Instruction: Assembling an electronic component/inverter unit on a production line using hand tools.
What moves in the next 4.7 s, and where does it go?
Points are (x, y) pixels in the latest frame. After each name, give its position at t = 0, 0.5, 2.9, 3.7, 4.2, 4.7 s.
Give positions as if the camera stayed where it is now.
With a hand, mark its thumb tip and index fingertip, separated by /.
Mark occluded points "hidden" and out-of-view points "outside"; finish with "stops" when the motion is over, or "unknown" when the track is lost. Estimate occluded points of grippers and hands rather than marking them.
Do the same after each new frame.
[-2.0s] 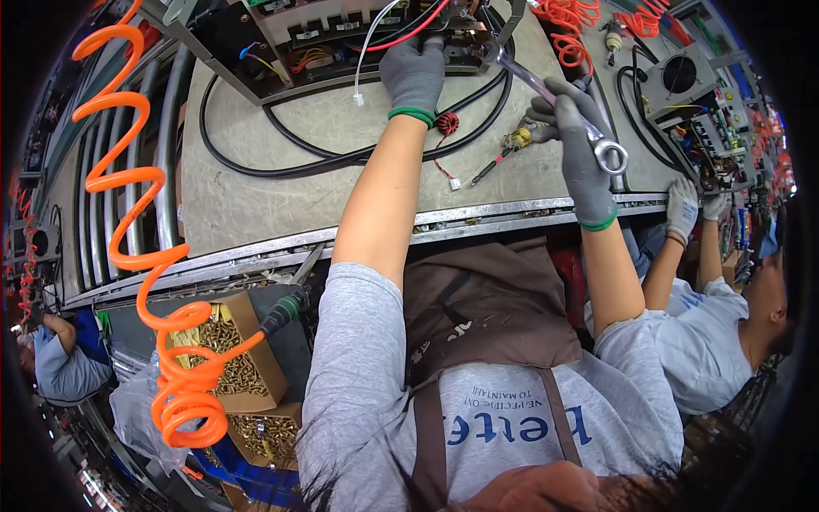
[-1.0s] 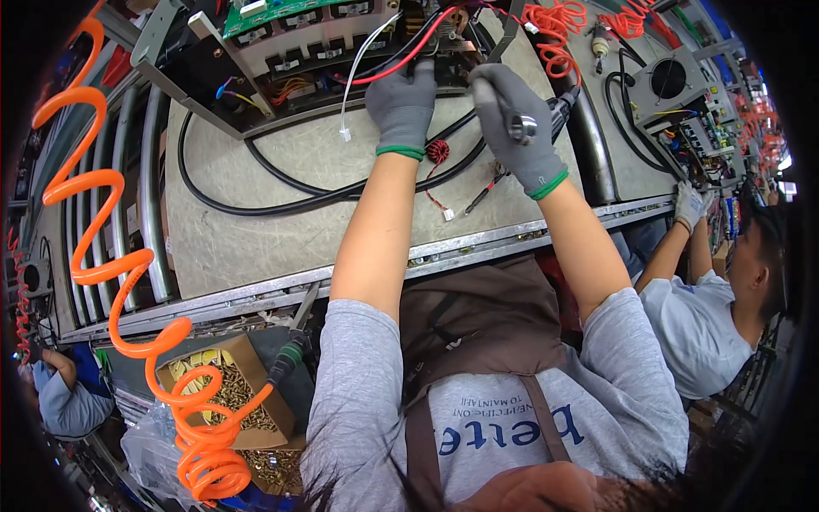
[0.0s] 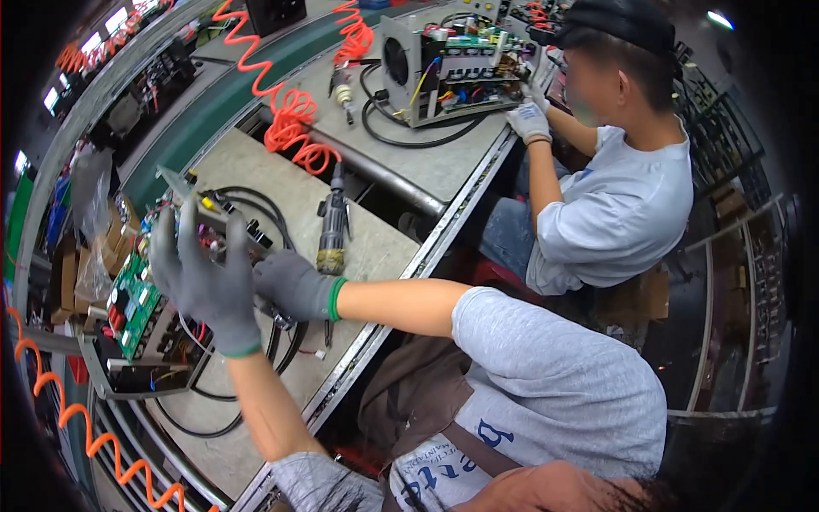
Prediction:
silver combination wrench: (269, 307) (238, 298) (475, 126) (471, 94) (487, 100) (505, 108)
open inverter unit with green circuit board: (164, 307) (169, 291) (115, 279) (125, 288) (122, 289) (137, 291)
left hand: (227, 216)/(192, 202) (171, 164)/(171, 151) (101, 184)/(106, 157) (111, 186)/(111, 171) (99, 177)/(104, 168) (122, 184)/(125, 167)
right hand: (264, 297)/(261, 288) (241, 298)/(240, 282) (467, 115)/(472, 108) (464, 100)/(466, 83) (489, 92)/(487, 86) (492, 85)/(492, 84)

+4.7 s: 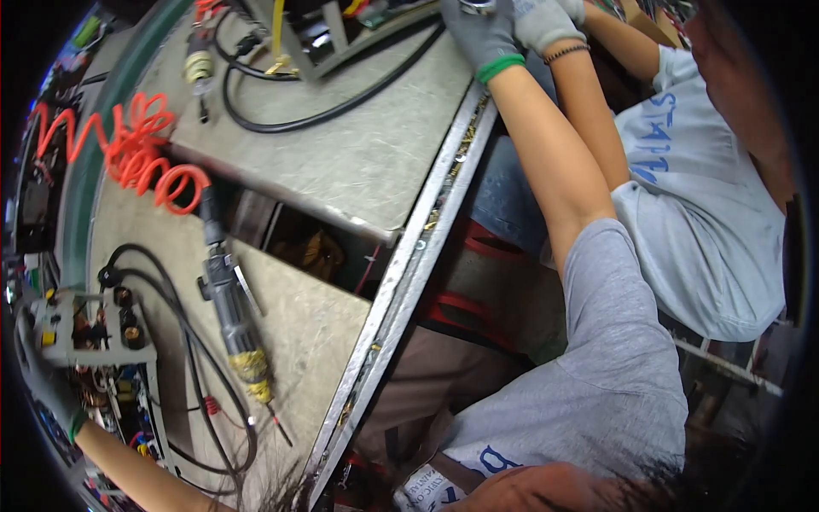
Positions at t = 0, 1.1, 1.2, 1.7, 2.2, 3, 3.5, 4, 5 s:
silver combination wrench: (475, 4) (121, 472) (102, 453) (99, 432) (150, 450) (60, 426) (87, 446) (62, 427) (174, 450)
open inverter unit with green circuit board: (102, 390) (114, 452) (108, 439) (106, 431) (107, 435) (106, 430) (102, 420) (103, 425) (103, 432)
right hand: outside (120, 482)/(127, 463) (104, 465)/(113, 448) (95, 445)/(107, 431) (142, 458)/(137, 446) (70, 437)/(91, 435) (88, 452)/(97, 444) (68, 439)/(82, 430) (164, 451)/(151, 444)

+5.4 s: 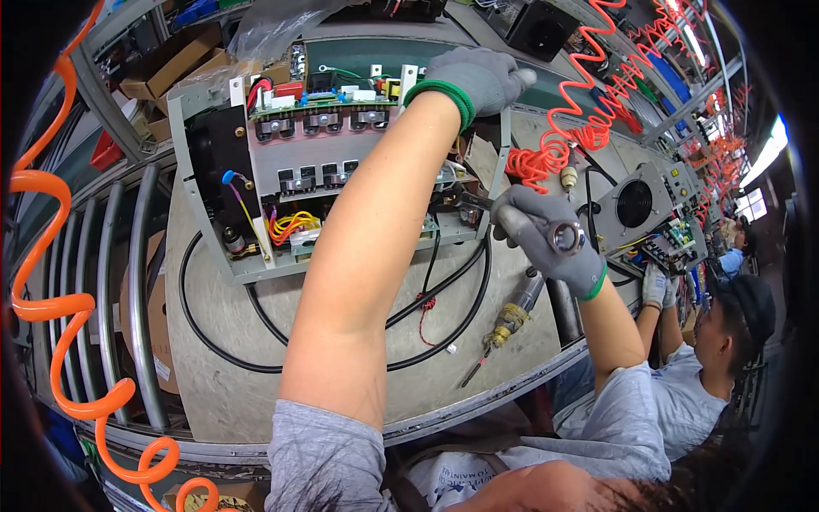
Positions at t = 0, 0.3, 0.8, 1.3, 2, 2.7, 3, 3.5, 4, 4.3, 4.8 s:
silver combination wrench: (527, 219) (504, 168) (476, 253) (485, 262) (477, 270) (475, 314) (484, 317) (460, 328) stops
open inverter unit with green circuit board: (330, 164) (332, 164) (331, 160) (328, 166) (331, 163) (348, 192) (366, 218) (347, 209) (347, 209) (353, 203) (343, 202)
left hand: (535, 77)/(505, 68) (537, 78)/(507, 68) (527, 75)/(504, 70) (518, 71)/(497, 64) (504, 59)/(500, 51) (528, 115)/(521, 103) (545, 170)/(539, 144) (447, 269)/(431, 242) (427, 229)/(408, 230) (409, 223)/(401, 230) (398, 222)/(389, 235)
right hand: (509, 211)/(502, 219) (484, 170)/(485, 187) (463, 241)/(463, 235) (469, 246)/(470, 244) (455, 271)/(465, 247) (458, 319)/(466, 303) (469, 330)/(475, 321) (472, 247)/(469, 228) (450, 216)/(459, 216) (465, 213)/(469, 212) (466, 216)/(470, 210)

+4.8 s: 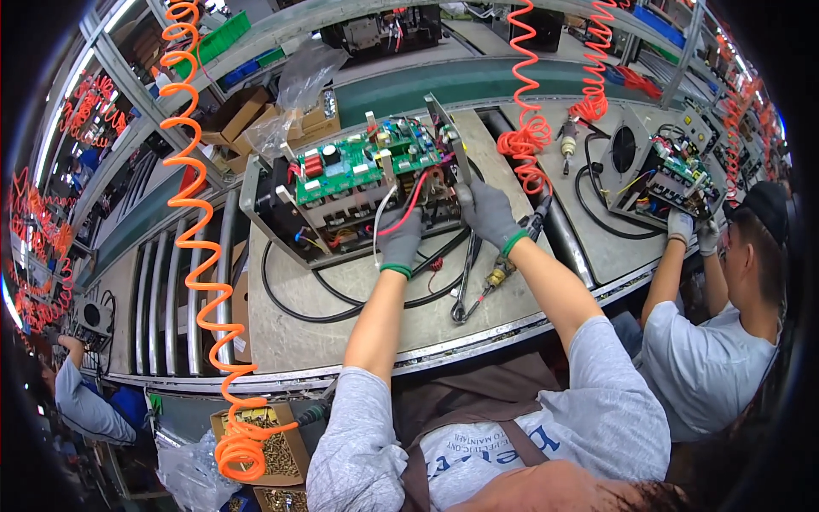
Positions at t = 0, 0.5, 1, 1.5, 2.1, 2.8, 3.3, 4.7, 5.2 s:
open inverter unit with green circuit board: (361, 189) (343, 170) (339, 170) (336, 181) (340, 198) (340, 198) (344, 199) (341, 222) (341, 222)
left hand: (416, 206)/(413, 219) (380, 193)/(370, 185) (390, 186)/(374, 195) (393, 198)/(382, 210) (421, 237)/(406, 219) (325, 266)/(295, 264) (294, 259)/(286, 255) (345, 306)/(313, 295) (412, 322)/(389, 303)
right hand: (459, 189)/(467, 186) (425, 146)/(436, 153) (413, 146)/(423, 152) (427, 165)/(432, 162) (462, 227)/(458, 217) (467, 249)/(460, 247) (442, 196)/(451, 191) (481, 197)/(477, 175) (526, 380)/(524, 373)

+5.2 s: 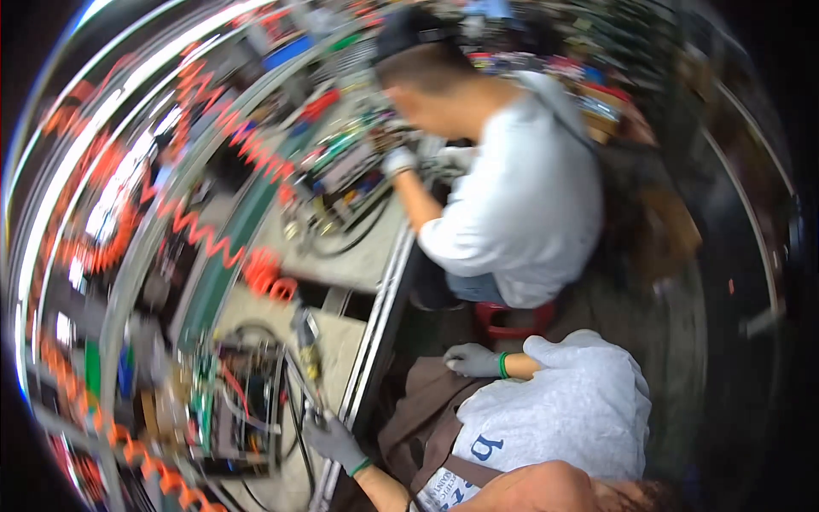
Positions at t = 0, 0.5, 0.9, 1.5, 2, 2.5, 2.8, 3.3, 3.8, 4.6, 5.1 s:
green-handled needle-nose pliers: hidden hidden hidden (462, 161) (462, 161) (462, 161) (462, 161) (463, 140) (464, 114) (330, 430) (306, 349)
left hand: (326, 410)/(309, 414) (311, 353)/(300, 357) (320, 339)/(306, 344) (337, 390)/(324, 399) (342, 389)/(335, 390) (343, 387)/(327, 387) (342, 406)/(321, 407) (338, 404)/(329, 403) (343, 398)/(333, 398) (313, 434)/(325, 418) (222, 330)/(199, 327)
right hand: (446, 360)/(443, 358) (587, 322)/(582, 324) (583, 309)/(584, 310) (400, 317)/(390, 306) (367, 289)/(363, 274) (384, 163)/(399, 149) (395, 161)/(413, 146) (474, 156)/(481, 146) (468, 115)/(479, 106) (350, 427)/(321, 419) (321, 363)/(313, 353)

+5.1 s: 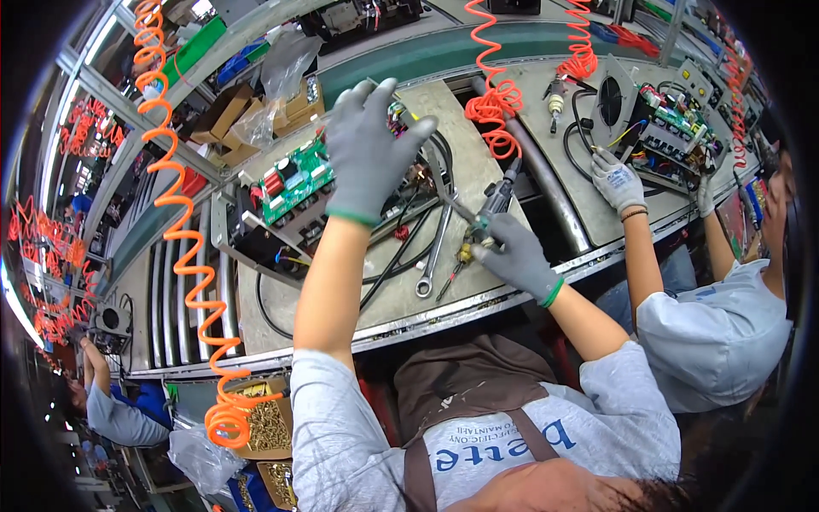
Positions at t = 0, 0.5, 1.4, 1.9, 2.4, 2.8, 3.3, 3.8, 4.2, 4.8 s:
silver combination wrench: (438, 243) (438, 243) (444, 214) (711, 212) (713, 199) (700, 191) (689, 188) (668, 183) (636, 176) hidden
open inverter unit with green circuit board: (320, 198) (321, 180) (326, 175) (325, 176) (295, 180) (295, 176) (315, 186) (331, 175) (322, 185) (322, 192)
green-handled needle-nose pliers: (473, 223) (480, 218) (437, 269) (437, 269) (437, 269) (437, 269) (437, 269) (437, 269) (434, 277) (452, 187)
left hand: (414, 123)/(384, 93) (400, 74)/(385, 76) (399, 74)/(378, 80) (390, 75)/(371, 78) (345, 74)/(344, 75) (342, 71)/(340, 72) (377, 73)/(363, 69) (402, 61)/(381, 64) (421, 60)/(390, 56) (408, 69)/(391, 65)
right hand: (475, 252)/(476, 233) (483, 245)/(485, 226) (466, 199)/(465, 195) (700, 176)/(690, 178) (713, 179)/(703, 170) (693, 173)/(694, 165) (653, 188)/(655, 175) (658, 174)/(659, 177) (446, 286)/(437, 262) (460, 208)/(470, 206)

